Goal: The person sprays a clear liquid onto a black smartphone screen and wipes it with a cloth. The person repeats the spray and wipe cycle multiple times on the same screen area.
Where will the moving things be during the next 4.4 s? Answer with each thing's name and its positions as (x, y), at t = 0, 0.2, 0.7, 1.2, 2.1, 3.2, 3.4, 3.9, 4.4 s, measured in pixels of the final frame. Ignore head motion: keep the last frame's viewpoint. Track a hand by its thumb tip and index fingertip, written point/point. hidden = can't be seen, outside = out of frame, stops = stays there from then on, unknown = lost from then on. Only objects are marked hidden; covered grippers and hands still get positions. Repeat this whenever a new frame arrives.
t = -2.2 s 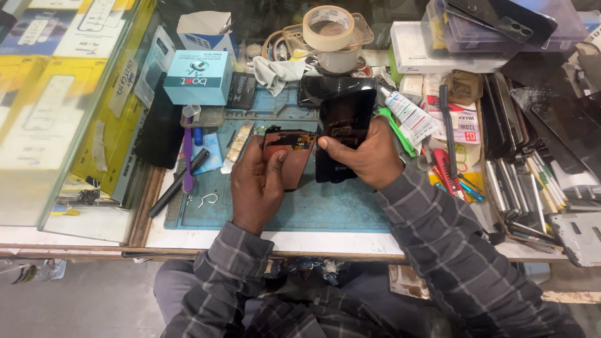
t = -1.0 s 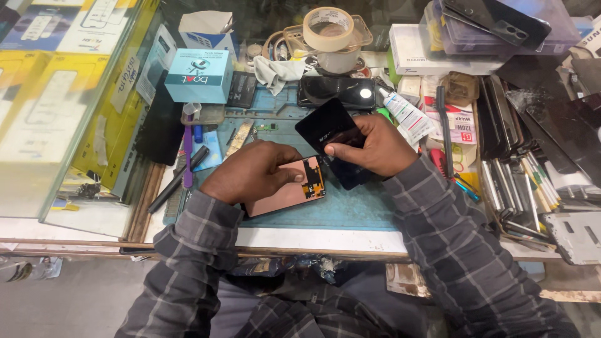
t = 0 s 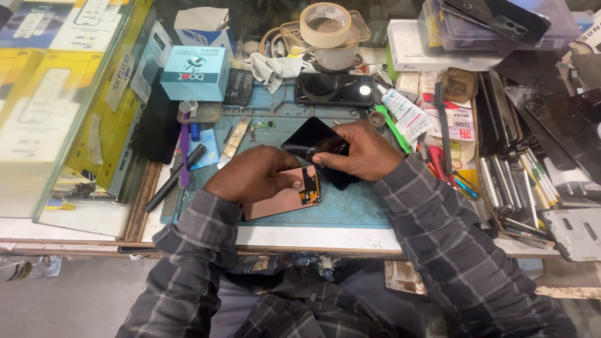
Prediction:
thin glossy black plastic card: (324, 154) (326, 153) (339, 150) (332, 160) (325, 154) (321, 156) (324, 154) (329, 160) (323, 158)
left hand: (300, 185)/(298, 175) (301, 185)/(300, 176) (294, 185)/(297, 169) (298, 184)/(297, 171) (304, 179)/(301, 170) (317, 183)/(291, 169) stops
right hand: (318, 160)/(319, 158) (319, 161)/(319, 158) (330, 158)/(333, 152) (319, 164)/(321, 153) (322, 164)/(321, 155) (315, 164)/(317, 161) (322, 170)/(329, 165) (324, 173)/(328, 169) (319, 170)/(321, 167)

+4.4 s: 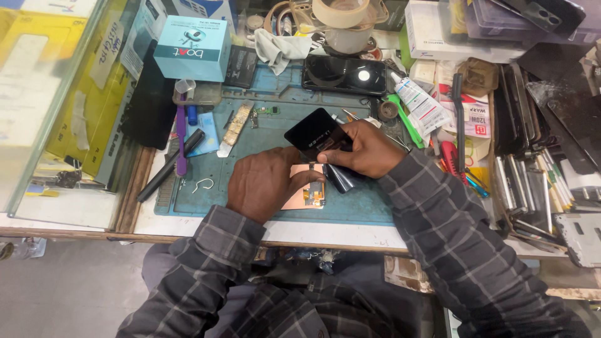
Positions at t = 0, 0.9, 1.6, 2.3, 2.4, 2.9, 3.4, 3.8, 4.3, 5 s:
copper-backed phone display panel: (283, 188) (285, 188) (279, 189) (256, 184) (253, 187) (254, 190) (264, 190) (266, 191) (266, 194) (272, 191)
thin glossy black plastic card: (327, 148) (326, 147) (328, 152) (305, 134) (304, 137) (305, 138) (314, 132) (314, 135) (317, 140) (315, 154)
clear spray bottle with white nozzle: hidden outside outside (413, 261) (408, 266) (352, 262) (349, 254) (347, 260) (355, 259) outside
left hand: (322, 179)/(294, 165) (319, 219)/(301, 163) (308, 225)/(309, 164) (284, 214)/(272, 150) (283, 217)/(269, 149) (270, 219)/(270, 149) (274, 217)/(285, 151) (273, 219)/(284, 153) (280, 223)/(283, 165) (294, 226)/(291, 163)
right hand: (322, 161)/(324, 157) outside outside (437, 266)/(477, 91) (438, 269)/(458, 95) (336, 231)/(354, 140) (322, 231)/(339, 146) (320, 230)/(342, 142) (326, 232)/(345, 147) outside

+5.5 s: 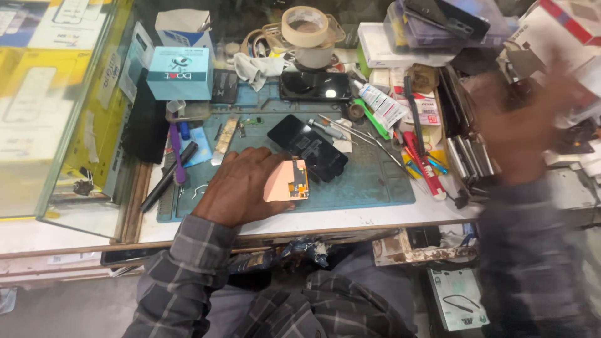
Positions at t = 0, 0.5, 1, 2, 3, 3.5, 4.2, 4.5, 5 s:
thin glossy black plastic card: (308, 147) (303, 150) (309, 153) (314, 150) (325, 158) stops
clear spray bottle with white nozzle: (574, 86) (540, 109) (540, 109) (540, 109) hidden hidden hidden hidden hidden
right hand: (483, 83)/(512, 62) (301, 172)/(314, 110) (308, 165)/(323, 106) (317, 162)/(311, 159) (315, 170)/(316, 169) (315, 174)/(316, 174) (314, 170)/(314, 168) (314, 176)/(315, 175) (321, 163)/(317, 161)

